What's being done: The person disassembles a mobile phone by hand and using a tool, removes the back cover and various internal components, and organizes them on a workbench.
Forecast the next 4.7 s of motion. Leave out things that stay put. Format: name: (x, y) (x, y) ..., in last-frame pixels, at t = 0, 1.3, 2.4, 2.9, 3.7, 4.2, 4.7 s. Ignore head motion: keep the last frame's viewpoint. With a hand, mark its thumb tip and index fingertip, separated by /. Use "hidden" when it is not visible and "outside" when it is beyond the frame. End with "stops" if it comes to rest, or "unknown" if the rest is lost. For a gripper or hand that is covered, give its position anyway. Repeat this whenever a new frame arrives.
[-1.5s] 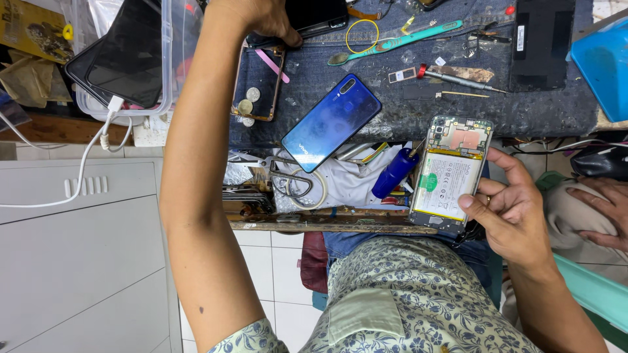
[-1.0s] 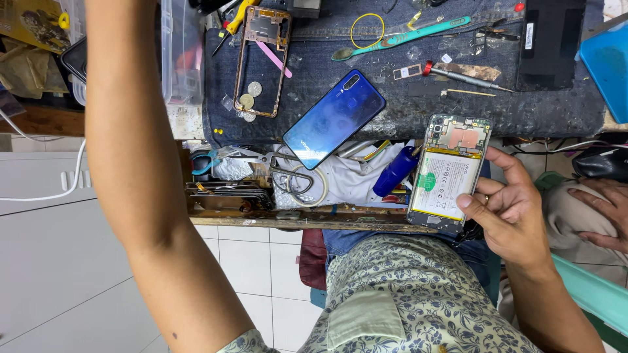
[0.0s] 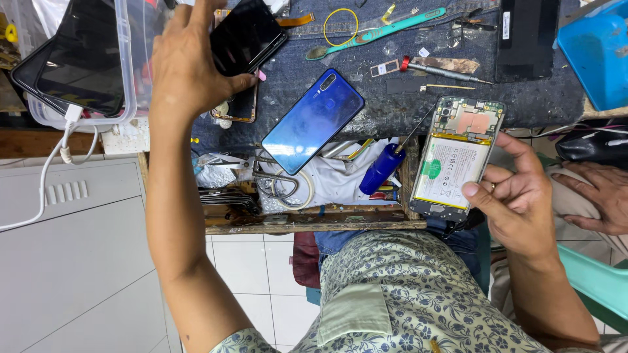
opened phone body with exposed battery: (456, 159) (441, 165) (390, 199) (397, 207) (362, 197) (313, 199) (303, 185)
blue phone back cover: (313, 121) (287, 84) (310, 112) stops
stack of black phone screens: (247, 37) (239, 53) stops
left hand: (250, 77)/(219, 1) (270, 93)/(266, 79) (382, 199)/(385, 183) (387, 205)/(390, 190) (359, 199)/(372, 173) (305, 205)/(333, 181) (264, 194)/(319, 164)
right hand: (470, 186)/(492, 137) (456, 191)/(473, 142) (423, 200)/(420, 155) (422, 187)/(414, 152) (435, 160)/(434, 151) (373, 188)/(378, 159) (364, 198)/(359, 190)

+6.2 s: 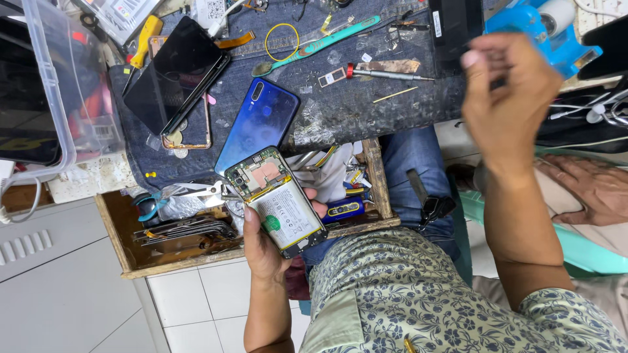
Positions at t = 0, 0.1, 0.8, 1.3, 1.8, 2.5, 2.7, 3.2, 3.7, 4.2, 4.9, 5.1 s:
opened phone body with exposed battery: (276, 202) (276, 203) (278, 204) (262, 205) (173, 237) (166, 249) (155, 251) (348, 212) (403, 191) stops
blue rotary tool with metal rod: (341, 210) (341, 210) (341, 210) (341, 210) (341, 210) (327, 218) (359, 188) (394, 182) (444, 163) (454, 162) stops
white cloth: (329, 178) (329, 178) (329, 178) (329, 178) (329, 178) (329, 178) (329, 178) (329, 178) (280, 198) (205, 227) (260, 213) (245, 223)
thin roll of tape: (264, 207) (264, 207) (264, 207) (264, 207) (264, 207) (264, 207) (264, 207) (264, 207) (264, 207) (258, 210) (250, 215) (241, 221)
left hand: (244, 211)/(294, 185) (245, 210)/(295, 185) (246, 212)/(296, 185) (226, 218)/(275, 184) (131, 271)/(172, 218) (127, 284)/(164, 228) (115, 291)/(157, 232) (346, 218)/(341, 195) (301, 206)/(293, 187) (186, 233)/(179, 236) (302, 212)/(290, 175) (279, 208)/(275, 186)
right hand: (467, 60)/(470, 58) (485, 47)/(490, 46) (437, 59)/(467, 33) (466, 52)/(475, 32) (422, 125)/(425, 116) (333, 220)/(320, 200) (367, 191)/(351, 176) (378, 218)/(376, 190) (416, 196)/(424, 170) (423, 198)/(432, 168) (417, 199)/(425, 169) (421, 198)/(433, 169)

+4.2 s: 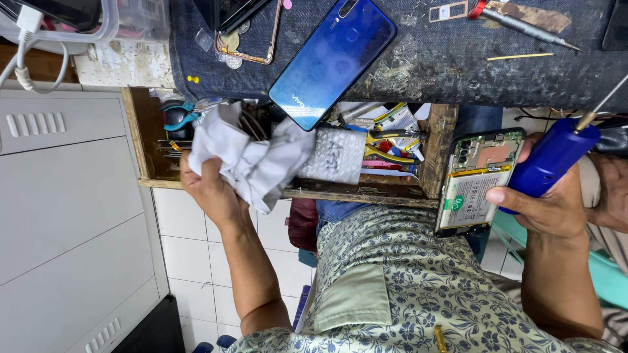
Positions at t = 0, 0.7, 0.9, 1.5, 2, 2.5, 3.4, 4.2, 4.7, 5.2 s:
opened phone body with exposed battery: (479, 182) (471, 183) (475, 182) (480, 179) (487, 181) (489, 187) (436, 164) (307, 197) (366, 150) (382, 157)
blue rotary tool with metal rod: (548, 165) (540, 164) (544, 164) (550, 159) (562, 165) (573, 170) (520, 159) (394, 186) hidden hidden
white cloth: (250, 157) (322, 156) (301, 162) (182, 192) (288, 164) (284, 159) stops
thin roll of tape: (294, 156) (282, 159) (270, 162) (189, 152) (267, 137) (317, 112) stops
left hand: (218, 158)/(210, 159) (340, 171)/(343, 127) (318, 160)/(322, 135) (175, 186)/(163, 182) (318, 183)/(328, 149) (366, 120)/(345, 104) (373, 137)/(375, 98) (317, 209)/(315, 168) (372, 157)/(368, 123) (388, 166)/(384, 130)
right hand: (493, 195)/(519, 165) (487, 194)/(512, 163) (490, 194)/(518, 167) (495, 190)/(518, 164) (501, 193)/(532, 164) (505, 198)/(534, 168) (452, 177)/(476, 149) (394, 193)/(398, 168) (384, 187)/(383, 170) (422, 169)/(416, 149)

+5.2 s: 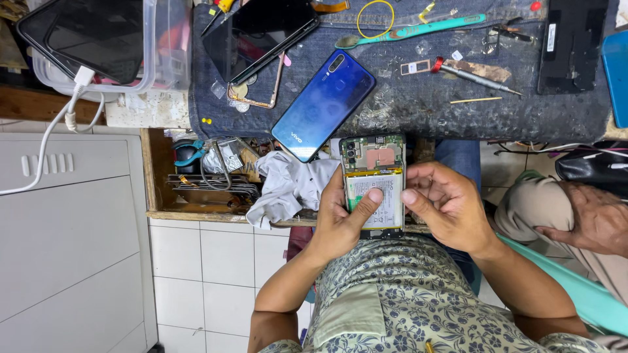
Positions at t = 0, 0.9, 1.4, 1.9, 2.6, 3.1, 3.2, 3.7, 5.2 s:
opened phone body with exposed battery: (374, 186) (416, 178) (436, 177) (437, 170) (418, 173) (413, 176) (413, 179) stops
blue phone back cover: (324, 105) (326, 116) (352, 158) (346, 150) (384, 177) (383, 178) (380, 179) (354, 190) (373, 188)
left hand: (379, 194)/(375, 164) (339, 154)/(307, 112) (307, 175)/(375, 159) (314, 171)/(372, 149) (398, 239)/(373, 168) (410, 235)/(375, 169) (409, 236)/(372, 171) (374, 252)/(344, 179) (404, 240)/(369, 178)
right hand: (408, 197)/(403, 180) (437, 185)/(427, 177) (462, 185)/(447, 168) (459, 179)/(447, 167) (432, 186)/(426, 171) (423, 188)/(424, 159) (421, 189)/(428, 152) (429, 190)/(435, 155) (417, 186)/(448, 136)

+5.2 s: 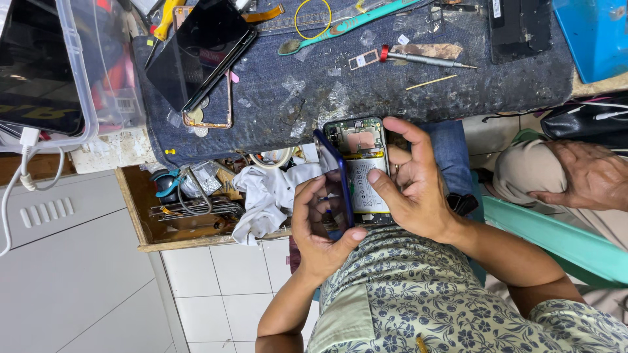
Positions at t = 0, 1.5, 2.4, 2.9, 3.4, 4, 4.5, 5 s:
opened phone body with exposed battery: (361, 169) (321, 178) (300, 179) (300, 177) (301, 184) hidden hidden hidden
blue phone back cover: (334, 183) (318, 175) (370, 136) (363, 150) (307, 174) (267, 123) (257, 109) (270, 106)
white cloth: (267, 199) (267, 199) (267, 199) (267, 199) (267, 199) (262, 202) (269, 198) (248, 208)
left hand: (365, 232)/(323, 176) (296, 197)/(317, 162) (268, 198)/(319, 162) (270, 196)/(314, 157) (310, 209)/(294, 161) (295, 204)/(266, 180) (261, 191)/(231, 171) unknown
right hand: (371, 174)/(391, 118) (333, 234)/(336, 176) (430, 151)/(363, 145) (397, 200)/(374, 141) (327, 226)/(320, 173) (308, 163)/(273, 115) (304, 144)/(266, 96) (356, 96)/(380, 40)

